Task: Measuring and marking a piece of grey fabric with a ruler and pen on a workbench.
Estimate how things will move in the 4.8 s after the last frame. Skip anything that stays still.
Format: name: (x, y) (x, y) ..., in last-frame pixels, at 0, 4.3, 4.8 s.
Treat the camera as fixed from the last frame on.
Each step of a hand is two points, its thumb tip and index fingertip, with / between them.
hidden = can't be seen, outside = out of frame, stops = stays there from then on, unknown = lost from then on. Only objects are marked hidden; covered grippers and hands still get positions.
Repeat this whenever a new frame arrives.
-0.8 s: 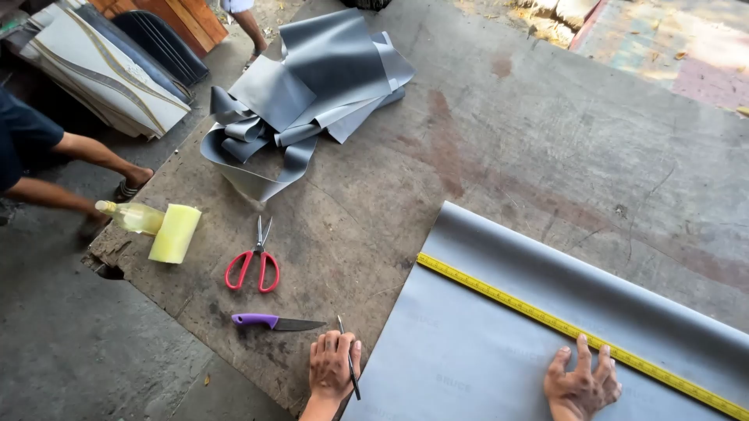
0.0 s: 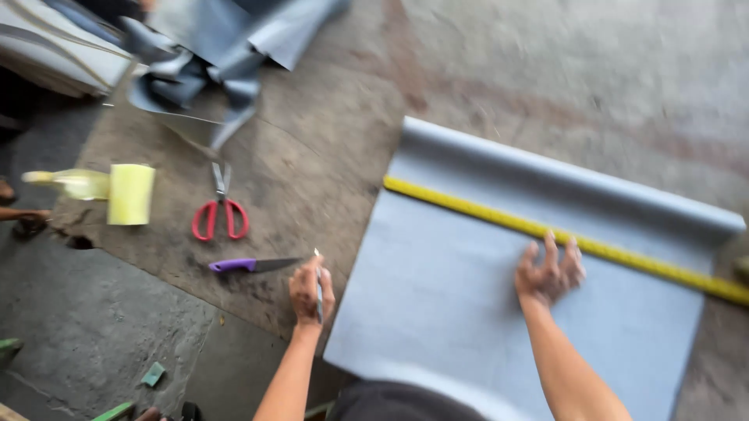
black pen: (318, 288) (354, 223) (353, 219)
left hand: (323, 269)/(323, 262) (347, 205)/(344, 202) (349, 202)/(346, 198)

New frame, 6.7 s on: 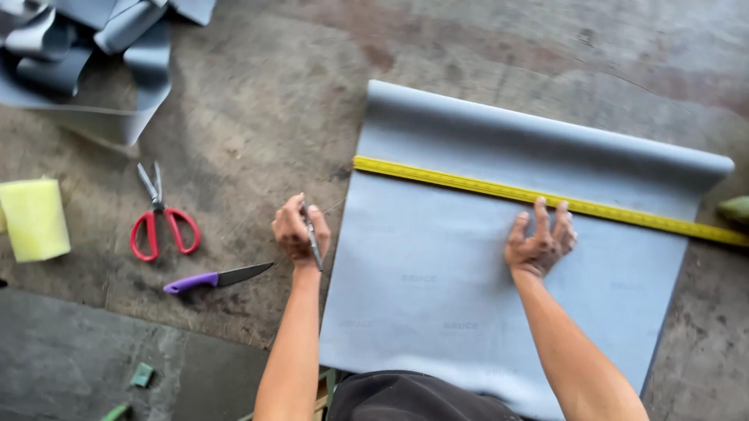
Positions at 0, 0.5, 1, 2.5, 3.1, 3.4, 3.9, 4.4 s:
black pen: (312, 237) (397, 207) (404, 205) (432, 206) (489, 215) (492, 217) (490, 214) (370, 273)
left hand: (311, 207)/(303, 197) (420, 196)/(422, 196) (425, 196)/(427, 197) (454, 192)/(458, 190) (507, 210)/(511, 212) (509, 211)/(514, 214) (509, 210)/(514, 216) (379, 272)/(376, 265)
right hand: (524, 216)/(540, 200) (526, 221)/(541, 204) (528, 221)/(543, 205) (529, 221)/(545, 203) (530, 221)/(549, 208) (530, 220)/(548, 208) (528, 220)/(546, 207) (529, 227)/(553, 213)

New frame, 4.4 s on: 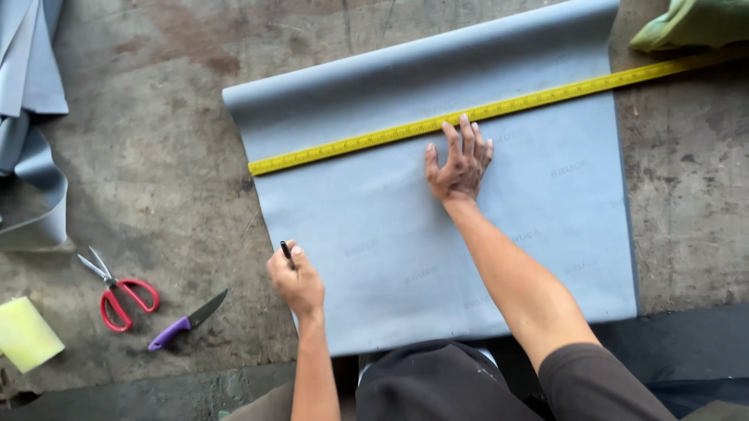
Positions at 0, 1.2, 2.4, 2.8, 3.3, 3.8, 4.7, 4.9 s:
long yellow ruler: (509, 106) (509, 106) (509, 106) (509, 106) (641, 184) (628, 167) (613, 169) (613, 169)
black pen: (288, 255) (287, 305) (265, 340) (313, 308) (390, 254) (427, 209) (434, 214) (434, 212)
large folded grey fabric sheet: (447, 193) (433, 215) (435, 236) (429, 228) stops
left hand: (295, 251)/(293, 246) (298, 309)/(298, 314) (275, 348)/(256, 345) (334, 310)/(299, 308) (389, 264)/(374, 252) (436, 212)/(415, 205) (429, 210)/(420, 201) (429, 210)/(420, 202)
right hand: (430, 147)/(444, 123) (623, 276)/(631, 273) (596, 282)/(631, 266) (458, 211)/(468, 184) (595, 201)/(616, 187) (607, 170)/(638, 165) (613, 166)/(651, 171) (611, 167)/(651, 169)

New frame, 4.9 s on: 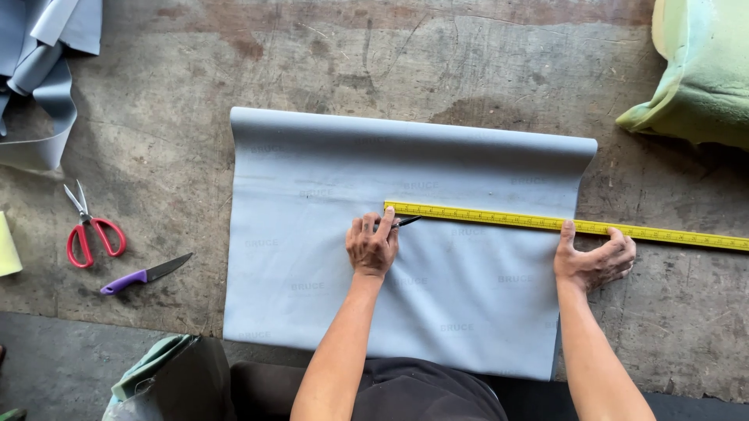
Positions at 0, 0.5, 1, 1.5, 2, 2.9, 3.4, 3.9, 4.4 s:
long yellow ruler: (578, 227) (568, 231) (590, 232) (651, 244) (676, 245) (668, 237) (665, 237) (675, 241) (726, 246)
black pen: (401, 222) (400, 224) (401, 223) (399, 224) (429, 237) (434, 237) (434, 236) (428, 232) (516, 254)
left hand: (396, 219)/(391, 210) (394, 218)/(389, 210) (395, 219)/(389, 210) (396, 221)/(390, 212) (454, 220)/(461, 226) (453, 229)/(458, 228) (453, 228)/(458, 228) (452, 223)/(457, 222) (534, 243)/(539, 242)

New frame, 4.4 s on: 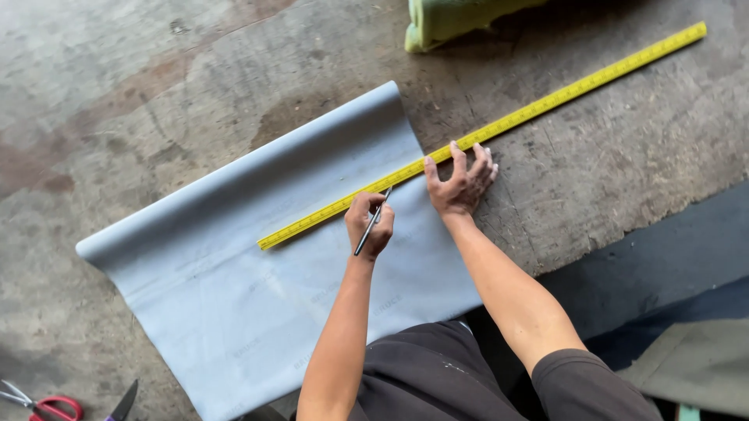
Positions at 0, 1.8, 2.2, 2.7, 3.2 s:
long yellow ruler: (483, 133) (477, 145) (342, 250) (120, 384) (90, 383)
black pen: (372, 222) (383, 217) (260, 358) (182, 372) (109, 386)
left hand: (383, 203)/(384, 200) (378, 200)/(374, 199) (273, 344)/(259, 341) outside (99, 390)/(91, 386)
right hand: (426, 160)/(453, 145) (459, 162)/(468, 148) (444, 192)/(456, 184) unknown

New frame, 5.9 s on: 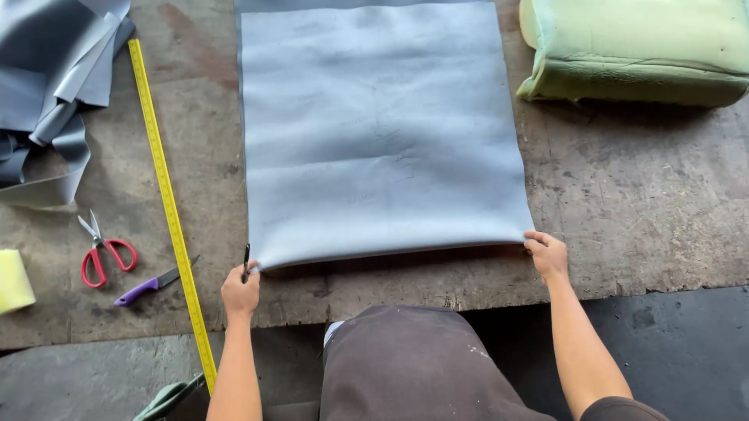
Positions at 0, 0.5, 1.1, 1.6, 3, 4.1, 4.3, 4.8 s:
long yellow ruler: (172, 218) (172, 218) (156, 199) (280, 183) (411, 236) (353, 250) stops
black pen: (246, 263) (245, 288) (197, 330) (228, 321) (310, 264) (300, 265) stops
large folded grey fabric sheet: (384, 134) (388, 150) (396, 170) (389, 182) (399, 153) stops
left hand: (255, 273)/(256, 263) (261, 297)/(256, 291) (214, 333)/(201, 348) (233, 313)/(224, 311) (302, 272)/(294, 257) (289, 274)/(280, 261) stops
right hand: (528, 245)/(528, 232) (532, 264)/(547, 257) (539, 262)/(550, 258) (497, 276)/(509, 268) (455, 238)/(479, 225) (441, 237)/(464, 224) stops

